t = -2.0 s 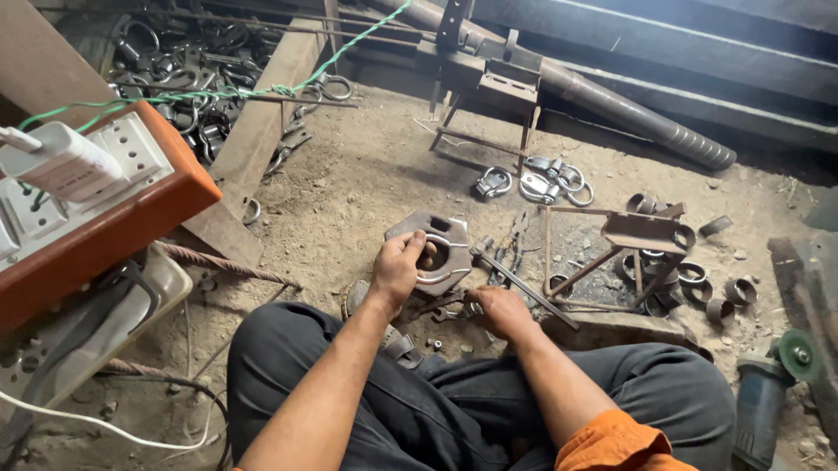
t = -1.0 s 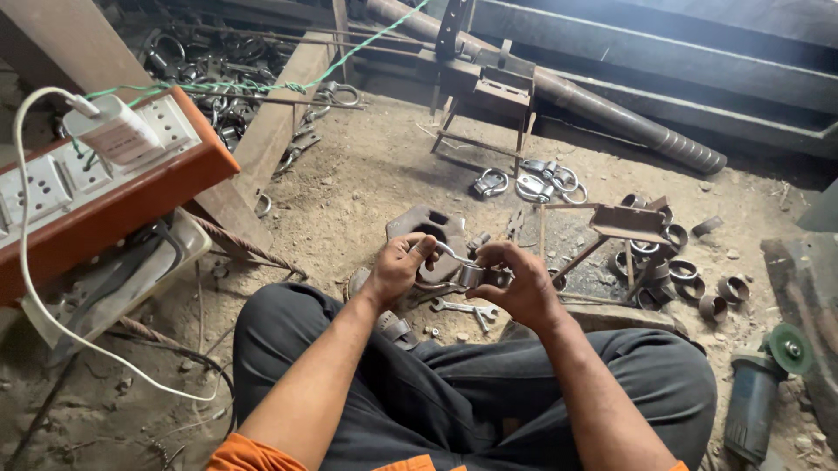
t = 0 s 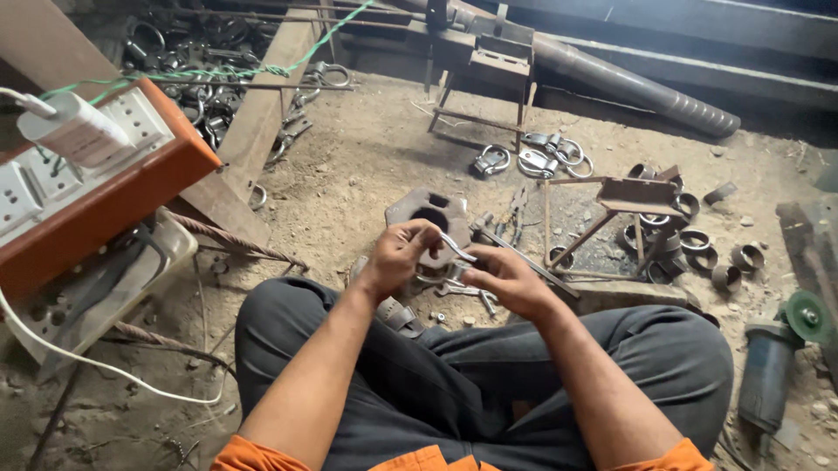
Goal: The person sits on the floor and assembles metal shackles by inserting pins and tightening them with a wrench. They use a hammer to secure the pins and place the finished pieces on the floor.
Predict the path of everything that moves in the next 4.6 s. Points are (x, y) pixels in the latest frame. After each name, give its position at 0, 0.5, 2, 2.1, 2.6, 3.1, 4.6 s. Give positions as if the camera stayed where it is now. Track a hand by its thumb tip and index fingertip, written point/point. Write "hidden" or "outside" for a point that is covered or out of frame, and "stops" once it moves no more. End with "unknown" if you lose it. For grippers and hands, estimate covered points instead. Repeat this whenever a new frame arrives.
left hand: (436, 231)/(441, 249) (436, 230)/(439, 244) (435, 225)/(439, 236) (435, 226)/(440, 241) (450, 229)/(445, 237) (449, 241)/(446, 243) (458, 243)/(444, 242)
right hand: (462, 276)/(450, 264) (474, 271)/(462, 261) (464, 269)/(463, 255) (461, 269)/(459, 255) (456, 272)/(456, 260) (451, 280)/(462, 251) (453, 276)/(458, 259)

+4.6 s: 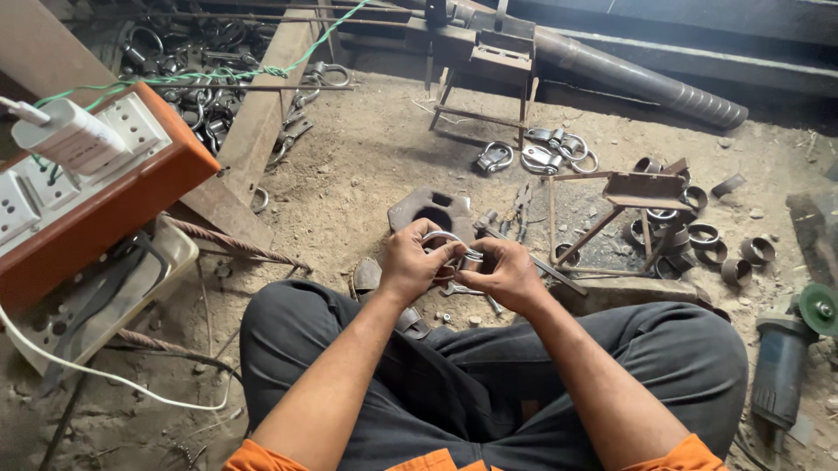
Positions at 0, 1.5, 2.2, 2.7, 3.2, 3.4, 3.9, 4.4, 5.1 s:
U-shaped steel shackle bow: (441, 243) (436, 247) (423, 224) (427, 231) (428, 229) (428, 228) (422, 228) (460, 232) (440, 221)
folded steel strap bracket: (473, 260) (473, 269) hidden hidden hidden (504, 337) stops
metal-handled hammer: (537, 260) (537, 260) (513, 260) (512, 252) (473, 233) (573, 180) (545, 205) (520, 207) (529, 214)
left hand: (462, 243)/(448, 243) (435, 229)/(429, 237) (415, 224)/(416, 225) (422, 233)/(421, 232) (421, 233)/(419, 233) (422, 232)/(421, 231) (416, 217)/(416, 221) (443, 219)/(454, 215) (428, 217)/(430, 217)
right hand: (457, 277)/(462, 260) (477, 285)/(486, 271) (514, 284)/(520, 262) (518, 262)/(524, 265) (481, 256)/(473, 274) (558, 218)/(538, 239) (543, 229)/(530, 246) (493, 224)/(488, 225) (519, 223)/(513, 240)

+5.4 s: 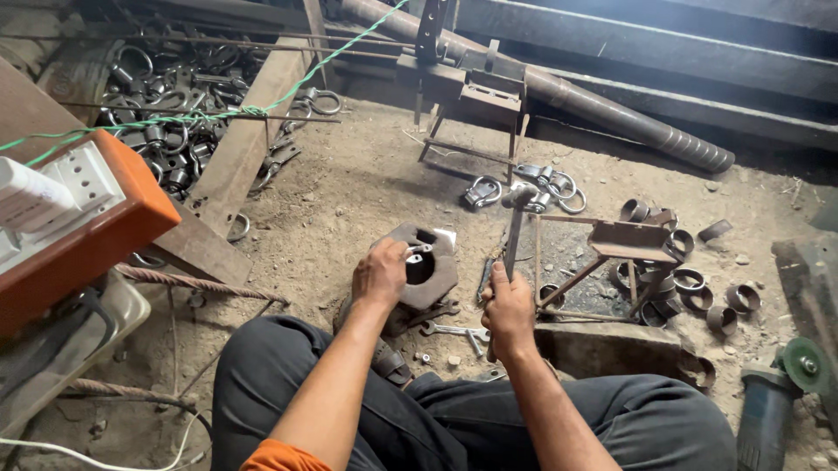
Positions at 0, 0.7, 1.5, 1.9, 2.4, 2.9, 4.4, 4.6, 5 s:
U-shaped steel shackle bow: (411, 253) (420, 260) (425, 249) (431, 244) (437, 258) (433, 287) (403, 266) stops
metal-handled hammer: (512, 245) (542, 242) (494, 285) (483, 293) stops
left hand: (408, 251)/(406, 253) (411, 259)/(411, 266) (407, 235)/(419, 244) (413, 230)/(425, 239) (420, 242)/(430, 254) (424, 269)/(434, 273) (403, 238)/(402, 251) stops
right hand: (500, 264)/(491, 281) (528, 267)/(515, 282) (494, 302)/(505, 310) (486, 316)/(498, 308) (481, 288)/(492, 266) (468, 287)/(461, 282) (493, 302)/(499, 297) (474, 352)/(475, 345) (495, 353)/(496, 352)

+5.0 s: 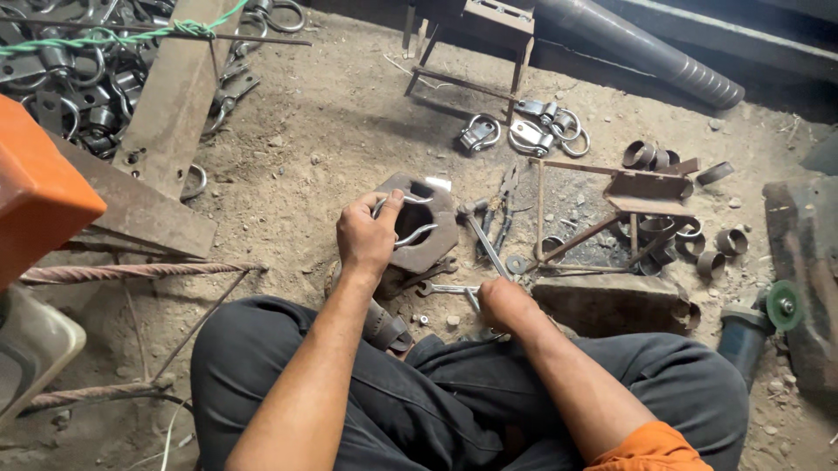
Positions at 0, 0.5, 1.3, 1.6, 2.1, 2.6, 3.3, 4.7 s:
U-shaped steel shackle bow: (402, 218) (405, 208) (402, 208) (402, 209) (409, 250) (439, 257) (448, 273) (442, 289)
folded steel strap bracket: (490, 336) (490, 336) hidden hidden (483, 271) (467, 254) (471, 264) (448, 262)
left hand: (398, 191)/(396, 204) (399, 191)/(398, 194) (396, 193)/(400, 202) (395, 195)/(399, 203) (410, 189)/(407, 225) (442, 236)/(461, 232) (460, 263)/(466, 263) (442, 262)/(461, 275)
right hand: (491, 305)/(492, 304) (511, 250)/(516, 248) (494, 325)/(492, 322) (482, 326)/(487, 328) (498, 291)/(502, 290) (486, 275)/(477, 274) (487, 285)/(475, 281) (486, 279)/(506, 256)

